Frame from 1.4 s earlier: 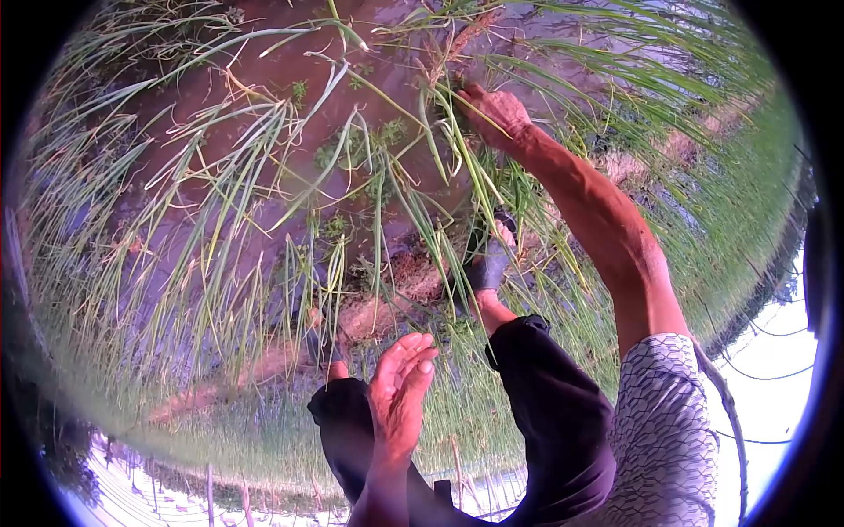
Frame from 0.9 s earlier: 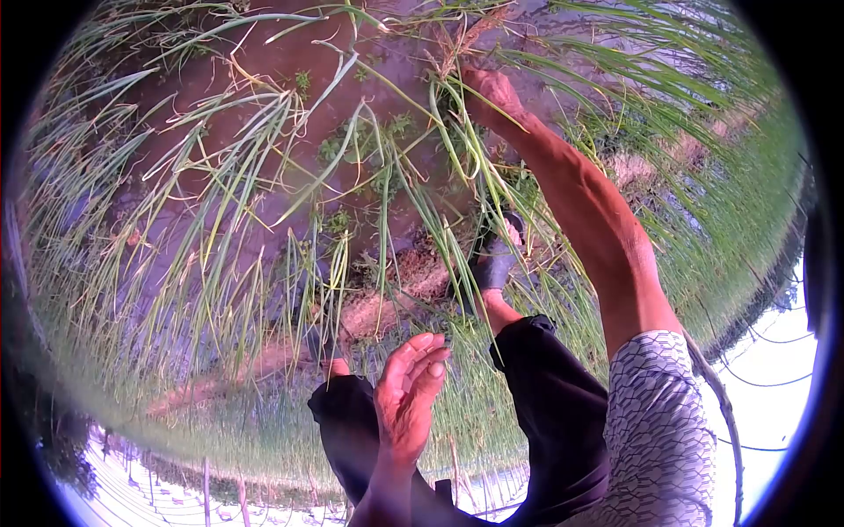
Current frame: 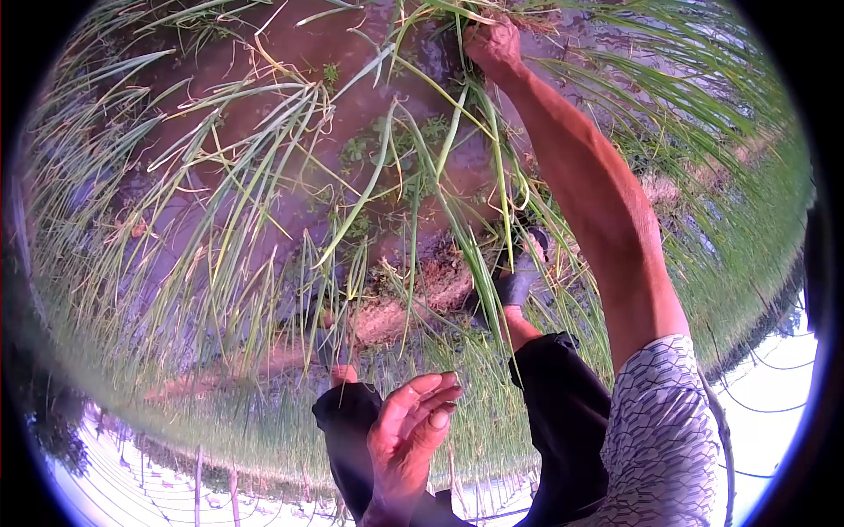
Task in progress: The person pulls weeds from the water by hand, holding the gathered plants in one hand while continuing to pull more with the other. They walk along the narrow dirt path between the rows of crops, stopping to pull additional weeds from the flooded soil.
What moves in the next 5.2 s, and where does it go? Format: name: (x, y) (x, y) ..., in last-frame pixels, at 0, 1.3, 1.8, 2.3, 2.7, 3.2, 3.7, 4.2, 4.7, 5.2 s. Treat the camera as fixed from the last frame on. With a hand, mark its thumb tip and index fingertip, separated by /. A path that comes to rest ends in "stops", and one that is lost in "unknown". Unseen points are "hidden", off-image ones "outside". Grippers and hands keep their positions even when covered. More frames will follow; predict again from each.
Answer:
grassy weed bunch with brown seed heads: (480, 21) (322, 498) (371, 460) (361, 433) (358, 432) (358, 430) (348, 436) (335, 437) (321, 435) (319, 437)
left hand: (442, 417)/(432, 376) (350, 503)/(332, 465) (383, 461)/(383, 444) (371, 434)/(375, 420) (367, 434)/(374, 420) (368, 432)/(373, 417) (356, 438)/(362, 424) (343, 440)/(349, 425) (331, 439)/(339, 423) (330, 442)/(337, 425)
right hand: (468, 25)/(473, 18) outside/(321, 515) (538, 231)/(540, 233) (422, 139)/(421, 122) (427, 137)/(419, 119) (420, 122)/(416, 108) (376, 150)/(388, 127) (387, 175)/(373, 168) (381, 132)/(360, 116) (365, 174)/(340, 157)

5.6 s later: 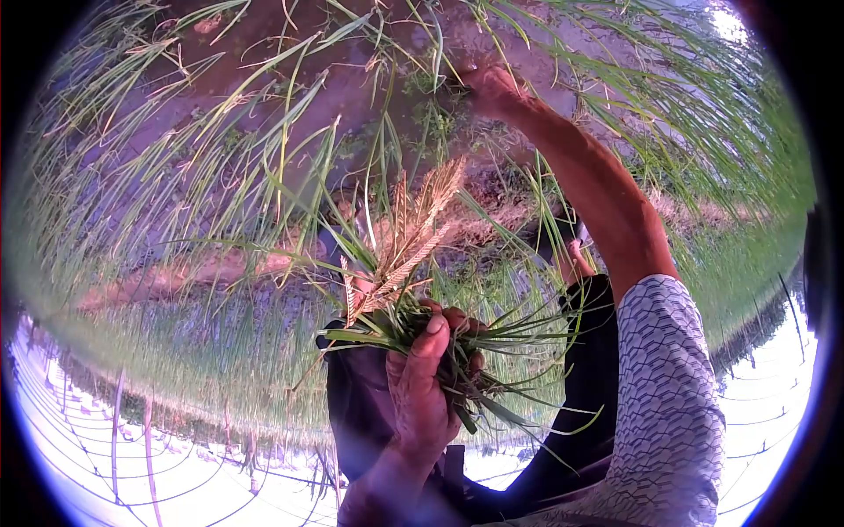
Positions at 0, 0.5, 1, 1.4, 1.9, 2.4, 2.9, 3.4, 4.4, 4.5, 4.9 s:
grassy weed bunch with brown seed heads: (413, 325) (386, 322) (397, 323) (396, 324) (391, 333) (394, 334) (399, 336) (396, 336) (376, 336) (373, 335) (367, 335)
small leafy weed clump: hidden hidden hidden hidden (453, 109) (444, 105) (474, 109) (479, 101) (449, 114) (440, 113) (426, 94)
left hand: (437, 327)/(436, 307) (411, 323)/(412, 306) (421, 325)/(415, 292) (412, 323)/(414, 309) (394, 323)/(395, 291) (397, 328)/(402, 296) (416, 339)/(415, 317) (403, 330)/(407, 313) (388, 333)/(387, 300) (384, 331)/(384, 296) (379, 328)/(380, 295)
right hand: (476, 93)/(454, 82) (436, 94)/(415, 80) (431, 66)/(432, 32) (405, 46)/(405, 20) (461, 132)/(459, 107) (448, 131)/(433, 120) (484, 119)/(489, 96) (482, 120)/(490, 117) (458, 143)/(447, 120) (452, 138)/(436, 120) (429, 121)/(411, 106)

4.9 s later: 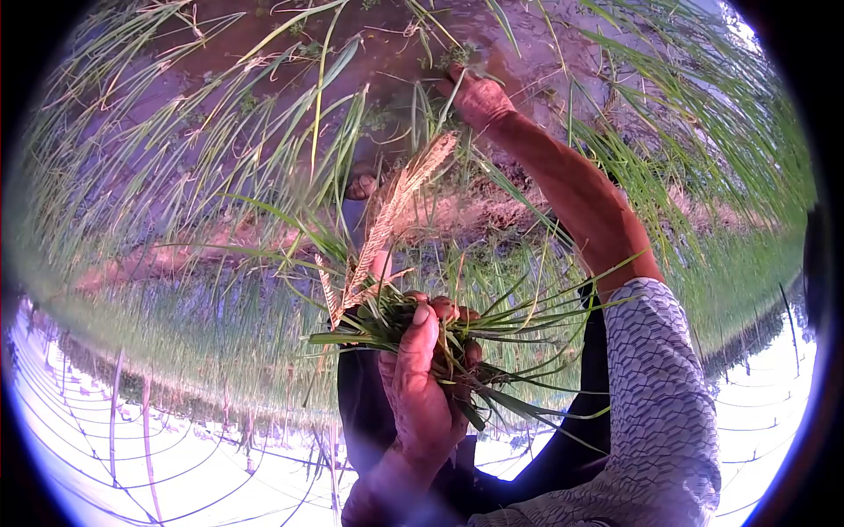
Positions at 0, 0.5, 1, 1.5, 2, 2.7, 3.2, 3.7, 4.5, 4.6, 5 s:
grassy weed bunch with brown seed heads: (402, 320) (394, 320) (381, 338) (360, 336) (344, 337) (378, 314) (698, 503) hidden hidden hidden hidden
small leafy weed clump: (455, 69) (455, 76) (446, 83) (405, 100) (397, 100) (474, 92) (718, 482) hidden hidden hidden hidden
left hand: (420, 313)/(416, 276) (403, 315)/(417, 289) (386, 326)/(403, 296) (365, 333)/(386, 319) (346, 326)/(370, 316) (394, 305)/(396, 289) (691, 512)/(684, 449) unknown
right hand: (457, 97)/(438, 80) (447, 110)/(438, 87) (451, 120)/(431, 98) (405, 126)/(400, 116) (399, 121)/(385, 103) (460, 124)/(462, 109) unknown

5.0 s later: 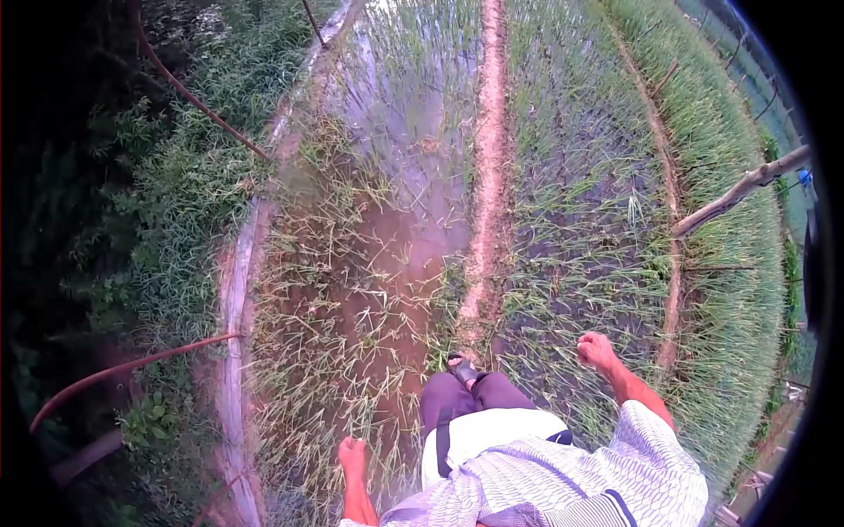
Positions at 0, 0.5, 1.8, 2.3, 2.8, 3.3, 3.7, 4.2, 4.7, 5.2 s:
left hand: (361, 439)/(351, 436) (389, 340)/(383, 343) (433, 64)/(430, 68) (437, 10)/(433, 12) outside outside outside outside outside outside
right hand: (580, 347)/(579, 343) (604, 311)/(603, 313) (580, 70)/(579, 72) (570, 34)/(569, 34) outside outside outside outside outside outside

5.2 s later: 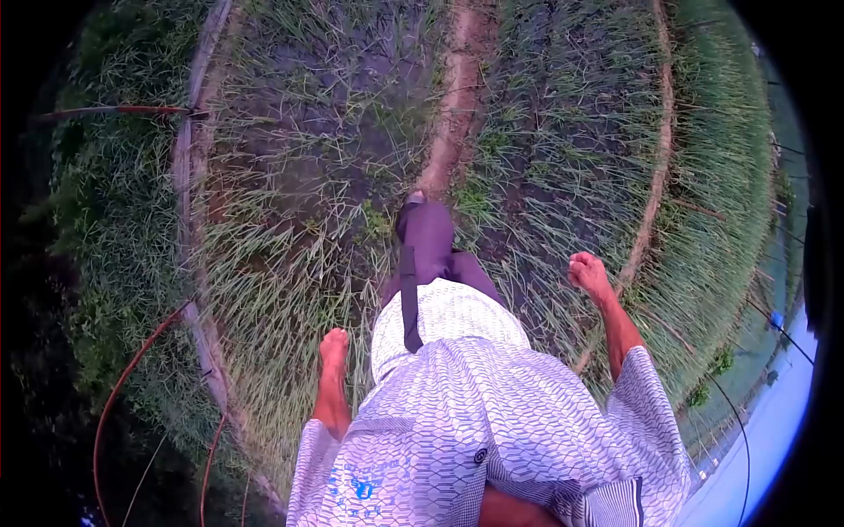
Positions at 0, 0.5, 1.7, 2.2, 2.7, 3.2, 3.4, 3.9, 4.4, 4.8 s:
thin grass tuft with muddy roots: hidden hidden (437, 79) (396, 40) (406, 118) (400, 116) (402, 123) (395, 122) (403, 120) (382, 135)
left hand: (344, 332)/(341, 332) (350, 165)/(342, 167) (432, 102)/(429, 106) (433, 108)/(431, 111) (423, 112)/(424, 115) (417, 116)/(418, 118) stops
right hand: (573, 262)/(571, 262) (574, 122)/(575, 124) (439, 84)/(440, 85) (399, 55)/(404, 57) (406, 124)/(409, 122) (402, 119)/(403, 119) (406, 126)/(410, 125) (399, 124)/(399, 122) (405, 122)/(407, 121) (389, 129)/(391, 126)

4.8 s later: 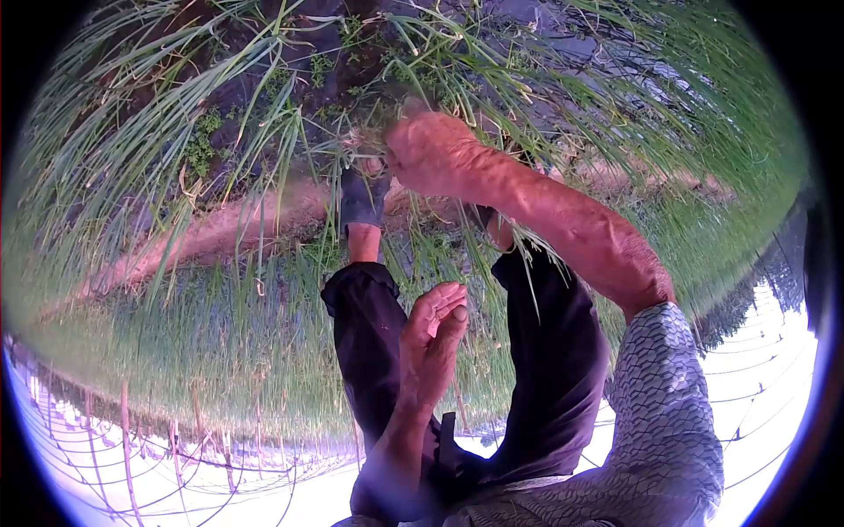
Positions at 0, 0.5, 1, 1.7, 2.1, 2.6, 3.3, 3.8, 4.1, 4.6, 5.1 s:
thin grass tuft with muddy roots: (373, 136) (497, 45) (445, 43) (616, 160) (720, 402) hidden hidden hidden hidden hidden hidden
left hand: (463, 311)/(455, 286) (480, 304)/(469, 280) (483, 314)/(474, 284) (433, 378)/(411, 339) (280, 497)/(285, 495) outside (745, 457)/(767, 410) (749, 438)/(754, 415) (799, 328)/(802, 309) (789, 310)/(789, 292) (679, 396)/(675, 390)
right hand: (398, 156)/(409, 150) (488, 66)/(511, 68) (440, 55)/(445, 51) (612, 196)/(600, 180) (788, 338)/(789, 313) unknown

